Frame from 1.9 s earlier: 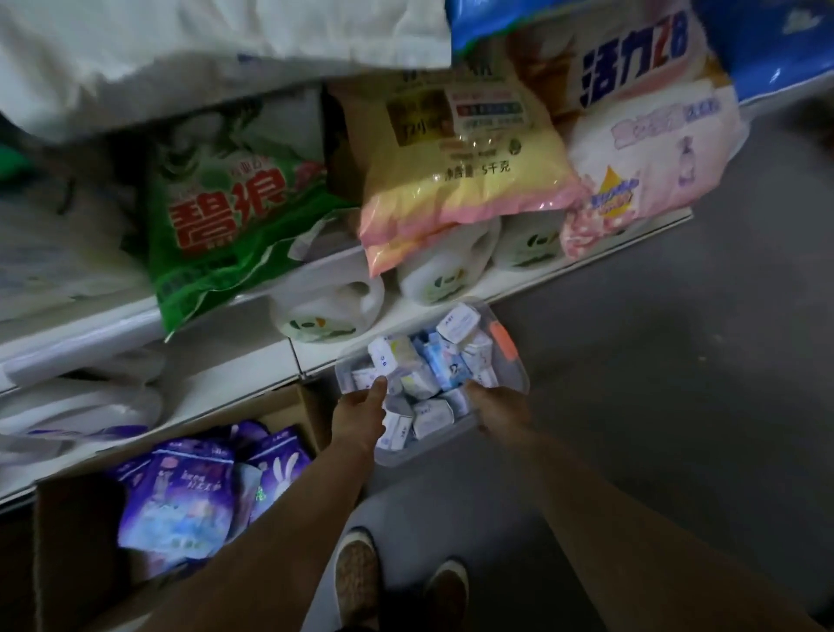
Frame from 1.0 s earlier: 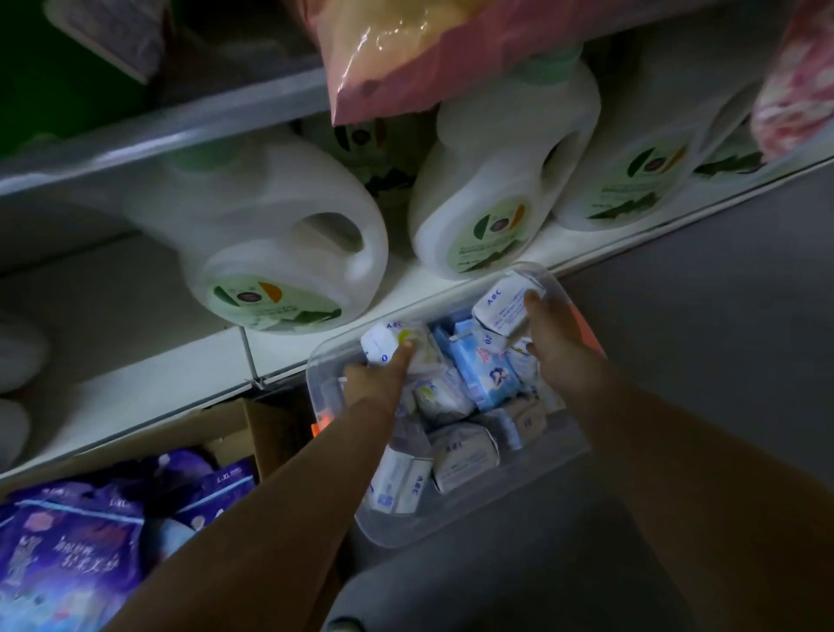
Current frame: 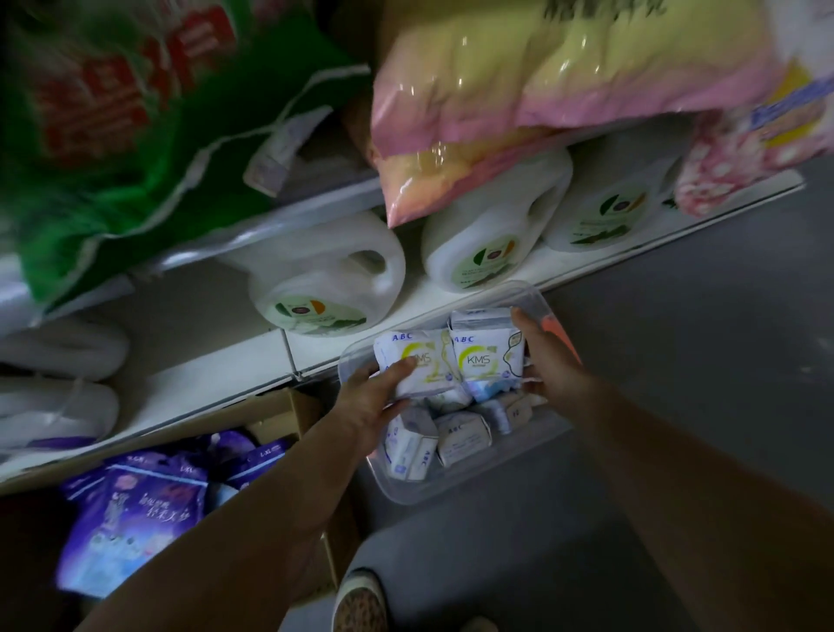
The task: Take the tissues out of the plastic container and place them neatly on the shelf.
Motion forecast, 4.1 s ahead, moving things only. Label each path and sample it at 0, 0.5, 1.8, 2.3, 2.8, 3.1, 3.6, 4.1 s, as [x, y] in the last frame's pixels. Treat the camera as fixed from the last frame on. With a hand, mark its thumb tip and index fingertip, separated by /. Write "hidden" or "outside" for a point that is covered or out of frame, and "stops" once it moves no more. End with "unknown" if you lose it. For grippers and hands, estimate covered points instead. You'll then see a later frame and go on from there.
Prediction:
white and yellow ABC tissue pack: [414, 361] [388, 333] hidden hidden hidden hidden hidden hidden
white and yellow ABC tissue pack: [486, 349] [586, 321] hidden hidden hidden hidden hidden hidden
left hand: [417, 362]/[405, 359] [375, 336]/[379, 318] unknown
right hand: [510, 311]/[507, 337] [638, 203]/[577, 316] unknown

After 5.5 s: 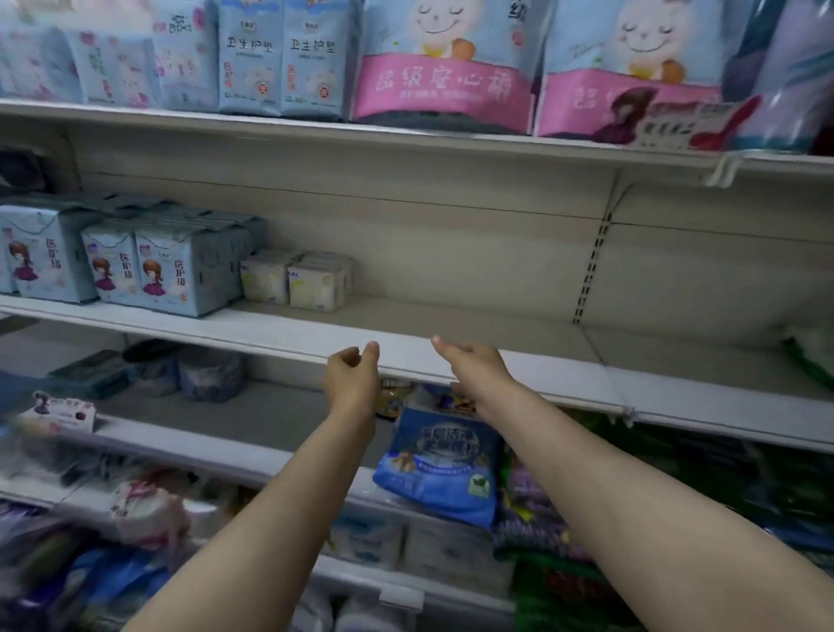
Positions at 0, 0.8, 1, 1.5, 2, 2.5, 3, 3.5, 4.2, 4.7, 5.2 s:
left hand: [371, 342]/[364, 352] outside outside outside outside outside outside outside outside outside outside
right hand: [432, 334]/[442, 349] outside outside outside outside outside outside outside outside outside outside

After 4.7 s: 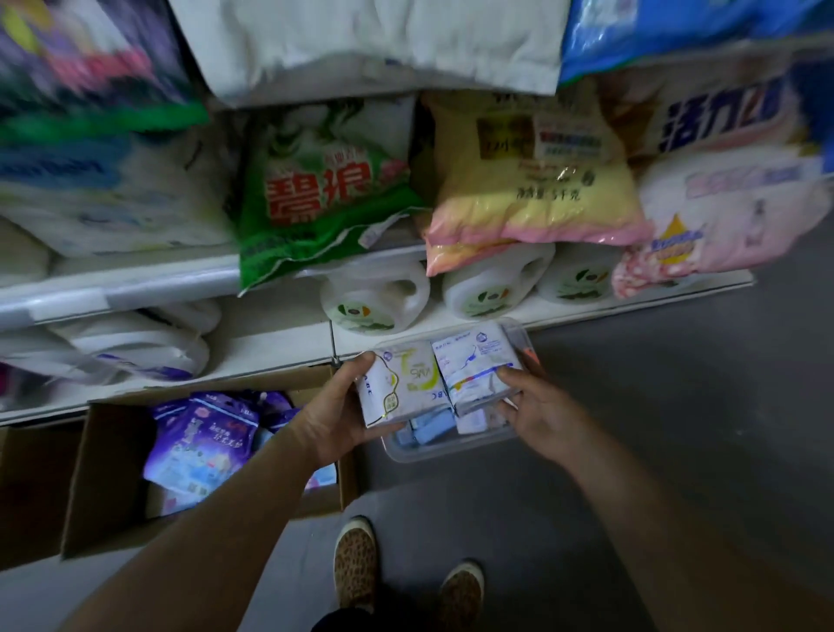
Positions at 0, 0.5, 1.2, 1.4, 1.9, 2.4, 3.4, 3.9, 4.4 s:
white and yellow ABC tissue pack: [401, 383] [351, 260] hidden hidden hidden hidden hidden hidden hidden
white and yellow ABC tissue pack: [477, 366] [550, 208] hidden hidden hidden hidden hidden hidden hidden
left hand: [380, 357]/[398, 367] [203, 187]/[327, 223] unknown
right hand: [492, 379]/[492, 351] [582, 273]/[573, 190] unknown

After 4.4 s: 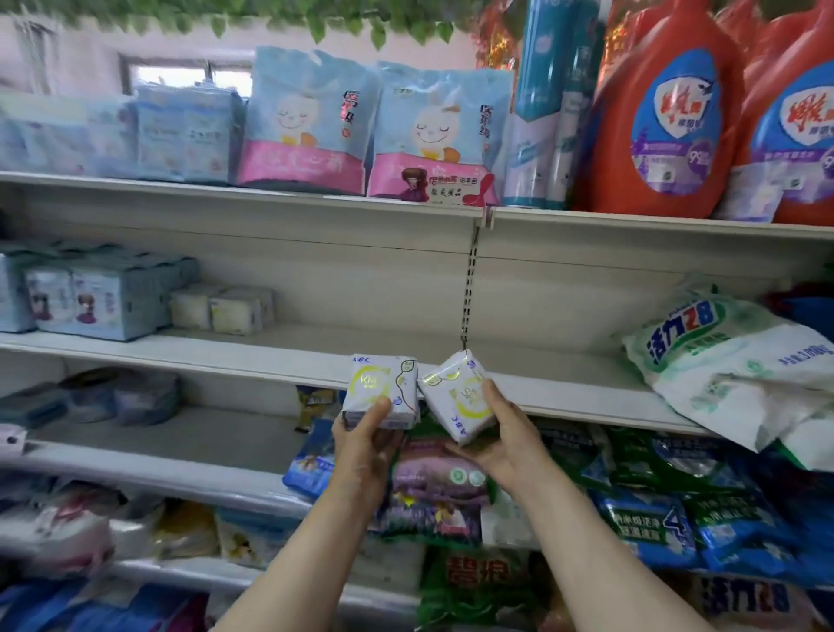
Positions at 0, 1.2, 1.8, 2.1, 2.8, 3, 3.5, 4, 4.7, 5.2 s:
white and yellow ABC tissue pack: [382, 390] [231, 316] [205, 309] [194, 307] [186, 315] [186, 315] [178, 317] [171, 319] stops
white and yellow ABC tissue pack: [460, 396] [286, 327] [261, 320] [244, 318] [230, 317] [225, 321] [219, 325] stops
left hand: [391, 404]/[369, 397] [232, 329]/[228, 327] [202, 318]/[201, 318] [186, 305]/[192, 310] [175, 308]/[169, 317] [170, 310]/[168, 317] [166, 317]/[149, 313] [172, 319]/[148, 315] [174, 315]/[144, 315] [199, 316]/[183, 323]
right hand: [478, 384]/[470, 399] [292, 328]/[311, 322] [264, 315]/[284, 320] [251, 315]/[265, 322] [229, 318]/[246, 319] [229, 324]/[238, 327] [220, 332]/[236, 328] [216, 329]/[229, 321] [216, 328]/[241, 324] [234, 327]/[264, 332]

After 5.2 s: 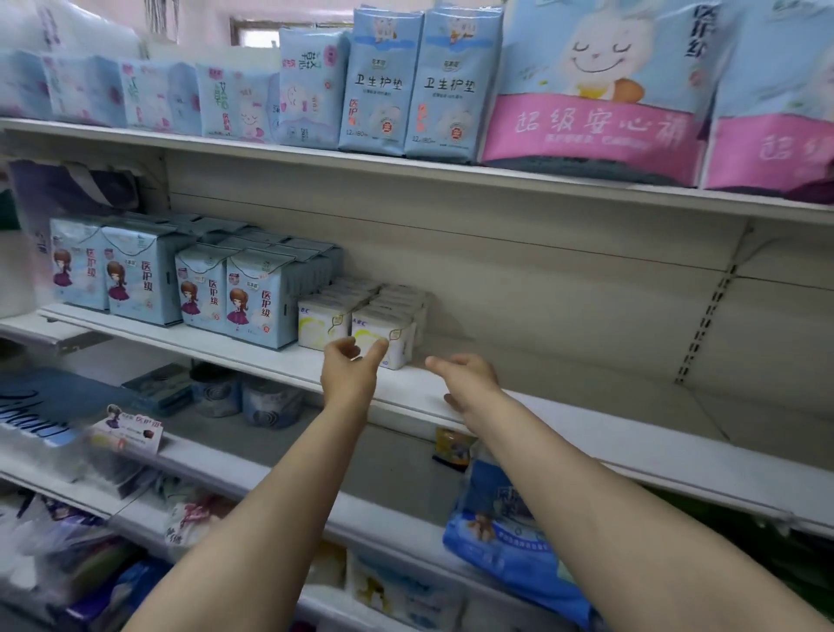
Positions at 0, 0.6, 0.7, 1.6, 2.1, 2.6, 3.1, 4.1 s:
left hand: [384, 338]/[356, 342] [635, 509]/[615, 515] [702, 564]/[674, 569] outside outside outside outside outside
right hand: [424, 356]/[448, 359] [661, 518]/[677, 533] [738, 578]/[742, 589] outside outside outside outside outside

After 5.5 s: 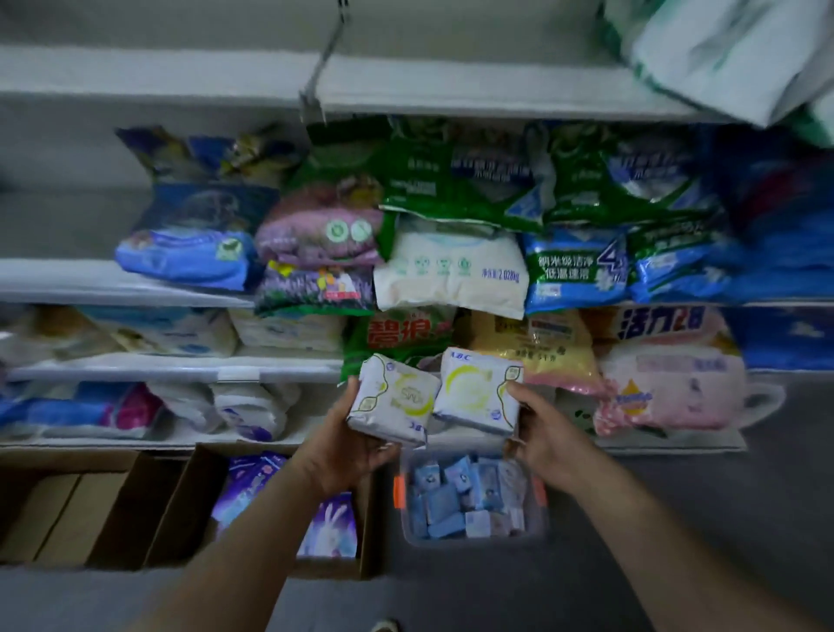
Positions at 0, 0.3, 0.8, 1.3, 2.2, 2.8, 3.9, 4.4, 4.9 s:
white and yellow ABC tissue pack: [394, 400] [363, 338] [352, 231] [284, 200] outside outside outside outside outside
white and yellow ABC tissue pack: [478, 390] [500, 307] [502, 209] [481, 170] outside outside outside outside outside
left hand: [355, 378]/[397, 396] [318, 293]/[371, 330] [270, 167]/[346, 220] [277, 238]/[326, 220] outside outside outside outside outside
right hand: [501, 386]/[489, 390] [534, 288]/[507, 298] [541, 168]/[521, 195] [523, 114]/[510, 135] outside outside outside outside outside

